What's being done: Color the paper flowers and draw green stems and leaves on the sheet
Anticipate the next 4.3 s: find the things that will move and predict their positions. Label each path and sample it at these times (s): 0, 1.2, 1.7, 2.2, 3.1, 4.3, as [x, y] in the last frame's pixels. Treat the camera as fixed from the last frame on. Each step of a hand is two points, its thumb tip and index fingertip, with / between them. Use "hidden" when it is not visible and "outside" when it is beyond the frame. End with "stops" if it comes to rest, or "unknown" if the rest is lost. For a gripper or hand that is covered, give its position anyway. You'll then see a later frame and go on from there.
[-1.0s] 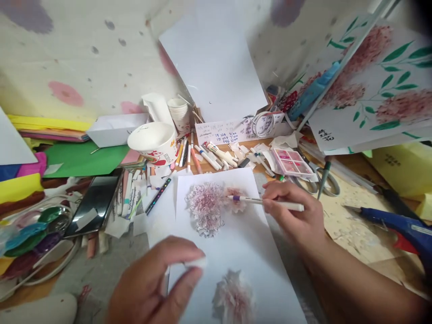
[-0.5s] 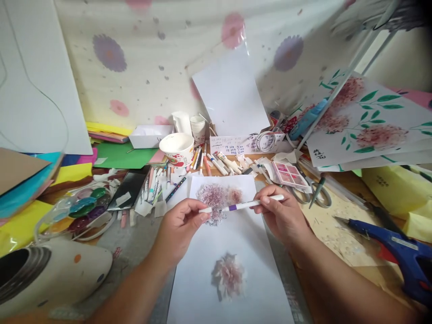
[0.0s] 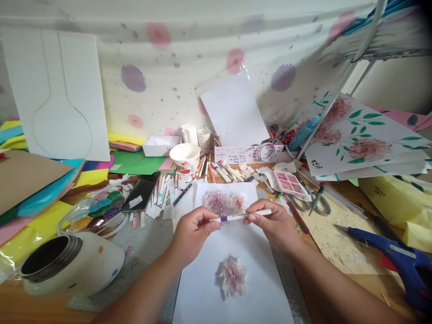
left hand: [218, 220]/[217, 214] [222, 228]/[222, 232] [215, 238]/[221, 239] [215, 238]/[222, 239] [229, 236]/[228, 237] [230, 240]/[228, 229]
right hand: [247, 217]/[249, 215] [238, 170]/[241, 169] [172, 192]/[171, 188] [171, 190]/[161, 196] [166, 200]/[164, 195] [246, 238]/[254, 231]

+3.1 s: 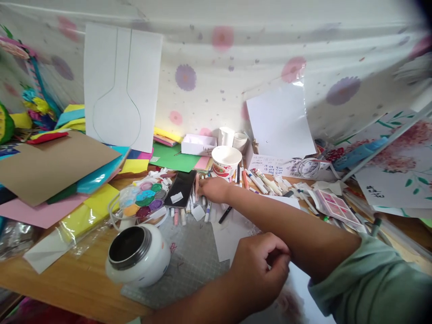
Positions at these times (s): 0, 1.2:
left hand: [296, 256]/[288, 256] [285, 259]/[277, 244]
right hand: [203, 198]/[200, 193] [304, 261]/[310, 254]

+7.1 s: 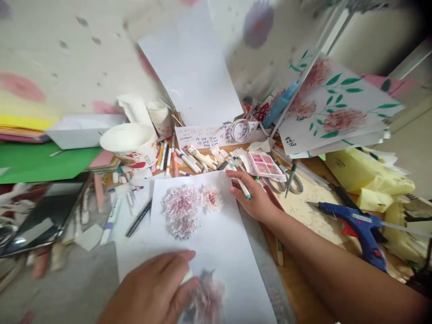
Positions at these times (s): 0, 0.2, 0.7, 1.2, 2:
white marker with teal band: [240, 182] [240, 179] [303, 233] [276, 311] [325, 274]
white sheet with paper flowers: [201, 248] [199, 262] [219, 282] [171, 301] outside
white cap of teal marker: [188, 274] [188, 292] outside outside outside
left hand: [191, 272]/[194, 258] [207, 310]/[205, 292] outside outside outside
right hand: [231, 188]/[227, 178] [230, 182]/[227, 180] [293, 233]/[283, 221] [268, 307]/[260, 299] [307, 272]/[301, 259]

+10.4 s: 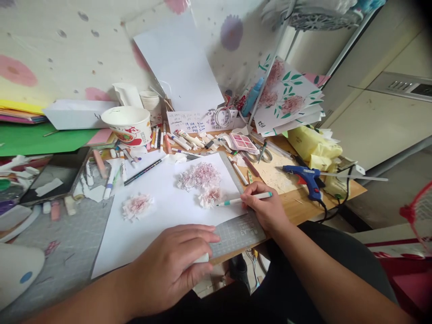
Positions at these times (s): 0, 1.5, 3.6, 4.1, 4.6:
white marker with teal band: [244, 199] [247, 198] [252, 200] [249, 203] [253, 201]
white cap of teal marker: [201, 258] [214, 263] hidden hidden hidden
left hand: [211, 268]/[210, 262] [221, 273]/[215, 267] unknown
right hand: [240, 194]/[248, 199] [243, 194]/[248, 199] [243, 200]/[248, 202] [241, 204]/[246, 204] [246, 200]/[251, 203]

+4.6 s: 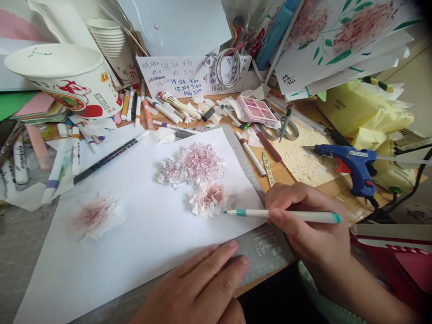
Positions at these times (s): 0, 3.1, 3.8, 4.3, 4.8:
white marker with teal band: [282, 215] [290, 214] [293, 213] [289, 213] [289, 211]
right hand: [269, 211]/[279, 217] [279, 203]/[284, 213] [283, 200]/[287, 211] [277, 202]/[283, 212] [276, 202]/[283, 213]

